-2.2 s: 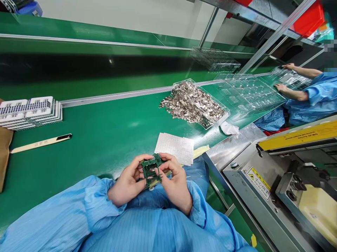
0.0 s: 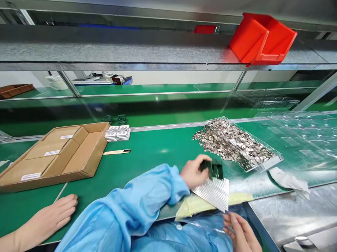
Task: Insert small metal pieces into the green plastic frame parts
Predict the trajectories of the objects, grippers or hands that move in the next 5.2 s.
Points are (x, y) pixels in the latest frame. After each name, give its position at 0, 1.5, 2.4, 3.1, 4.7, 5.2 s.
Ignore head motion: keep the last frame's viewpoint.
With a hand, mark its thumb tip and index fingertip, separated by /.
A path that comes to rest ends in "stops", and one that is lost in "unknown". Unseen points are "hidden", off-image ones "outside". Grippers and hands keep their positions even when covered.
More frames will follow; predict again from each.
green plastic frame: (212, 170) (205, 162) (214, 192) hidden hidden hidden
left hand: (206, 174)/(211, 164) (210, 169)/(203, 157) (208, 193)/(210, 182) outside unknown
right hand: (229, 212)/(227, 210) (211, 214)/(216, 223) (216, 191)/(215, 196) unknown

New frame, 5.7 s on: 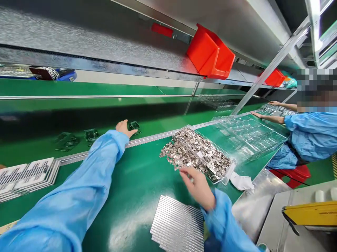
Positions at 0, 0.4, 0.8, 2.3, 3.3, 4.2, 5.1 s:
green plastic frame: (134, 127) (144, 126) stops
green plastic frame: (92, 136) (107, 140) (121, 144) (173, 225) (185, 249) (192, 216) (195, 214)
left hand: (134, 129)/(126, 122) (105, 136)/(102, 134) (122, 147)/(122, 144) (175, 241)/(170, 213) outside/(183, 233) (201, 225)/(190, 204) (198, 222)/(193, 204)
right hand: (182, 171)/(178, 171) (162, 152)/(163, 153) (166, 160)/(166, 162) (179, 228)/(178, 232) outside outside (215, 250)/(207, 244)

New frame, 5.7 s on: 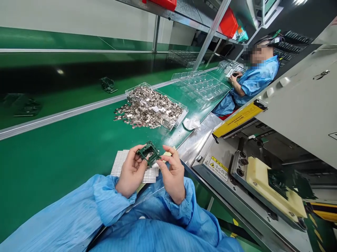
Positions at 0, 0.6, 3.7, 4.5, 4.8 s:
green plastic frame: (279, 181) (279, 181) (95, 87) (110, 85) (110, 85)
green plastic frame: (149, 154) (155, 160) hidden hidden hidden
green plastic frame: (24, 106) (24, 106) (24, 106) (40, 76) (62, 120)
left hand: (149, 158)/(144, 147) (153, 165)/(150, 154) (98, 87)/(85, 76) (67, 92)/(54, 83) (83, 127)/(75, 118)
right hand: (161, 160)/(159, 160) (157, 161)/(157, 164) (169, 136)/(166, 133) (120, 111)/(115, 112) (120, 113)/(116, 115)

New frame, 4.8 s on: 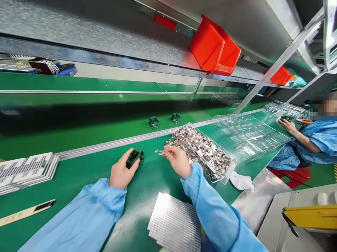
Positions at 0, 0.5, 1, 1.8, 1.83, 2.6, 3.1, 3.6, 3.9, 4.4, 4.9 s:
green plastic frame: (135, 158) (142, 192) (167, 245) (169, 250) (169, 250) outside outside (194, 215) (194, 214) (193, 219) (199, 228)
left hand: (138, 160)/(134, 150) (140, 206)/(142, 176) outside/(167, 228) outside/(167, 230) outside/(167, 231) outside outside/(196, 247) (201, 232)/(190, 206) (201, 230)/(190, 203) (195, 227)/(188, 205) (192, 230)/(193, 213)
right hand: (167, 153)/(163, 153) (193, 212)/(190, 212) outside outside outside outside outside outside (195, 246)/outside (218, 250)/(212, 243) (200, 230)/(197, 233)

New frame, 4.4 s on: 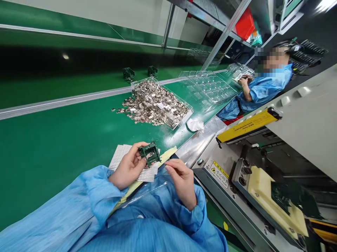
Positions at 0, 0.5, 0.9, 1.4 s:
green plastic frame: (150, 153) (153, 157) (151, 160) outside
left hand: (150, 157)/(147, 146) (148, 160)/(149, 150) (150, 162)/(150, 150) (215, 201)/(219, 178)
right hand: (167, 166)/(165, 164) (153, 158)/(152, 161) (161, 163)/(163, 160) outside/(277, 234)

